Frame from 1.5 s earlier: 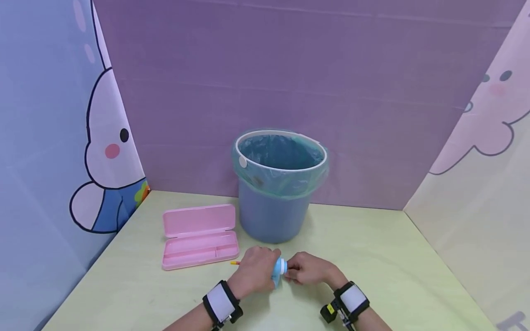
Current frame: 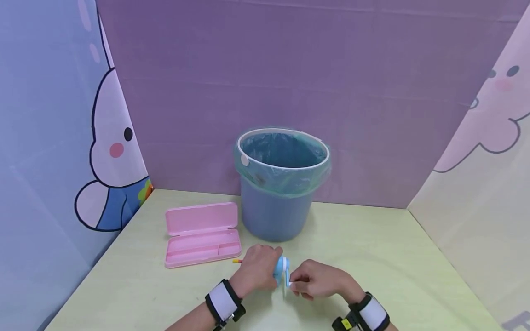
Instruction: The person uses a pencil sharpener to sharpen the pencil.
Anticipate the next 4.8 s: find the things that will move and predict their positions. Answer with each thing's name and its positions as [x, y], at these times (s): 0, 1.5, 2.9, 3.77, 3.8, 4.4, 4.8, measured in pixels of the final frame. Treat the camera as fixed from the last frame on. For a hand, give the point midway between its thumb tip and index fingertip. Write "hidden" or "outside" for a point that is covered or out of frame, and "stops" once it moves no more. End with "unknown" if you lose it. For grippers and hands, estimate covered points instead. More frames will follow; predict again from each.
right hand: [291, 283] [289, 252] [286, 268] [288, 283] [289, 284] [291, 282] [293, 274]

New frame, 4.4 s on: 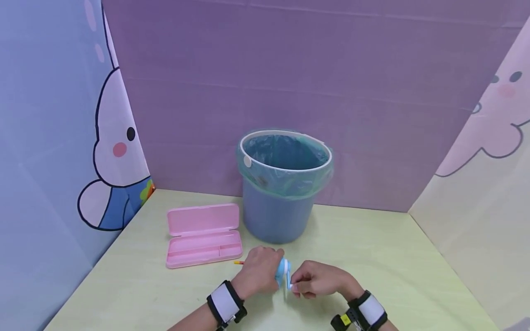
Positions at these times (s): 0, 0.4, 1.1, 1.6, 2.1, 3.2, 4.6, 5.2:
blue hand-crank pencil sharpener: [282, 271] [282, 270] [282, 270] [282, 270] [281, 270] [269, 270] stops
left hand: [274, 268] [274, 268] [275, 267] [274, 267] [273, 267] [246, 260] [242, 261] [239, 261]
right hand: [292, 284] [294, 276] [291, 255] [288, 249] [285, 271] [259, 257] [256, 262] [256, 262]

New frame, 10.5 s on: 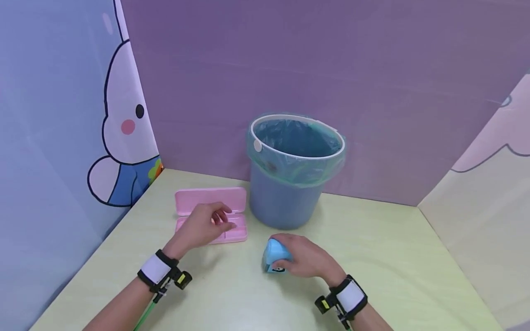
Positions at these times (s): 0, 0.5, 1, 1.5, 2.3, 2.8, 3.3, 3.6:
blue hand-crank pencil sharpener: [276, 256] [286, 246] [289, 247] [289, 249] [289, 247] [299, 249] [300, 253] [302, 254]
clear plastic shavings drawer: hidden [272, 252] [274, 252] [273, 253] [268, 249] [252, 213] [260, 147] [276, 130]
left hand: [232, 220] [269, 244] [273, 251] [271, 253] [264, 247] [244, 211] [253, 149] [268, 133]
right hand: [268, 248] [277, 241] [278, 243] [277, 245] [279, 243] [290, 241] [291, 244] [292, 246]

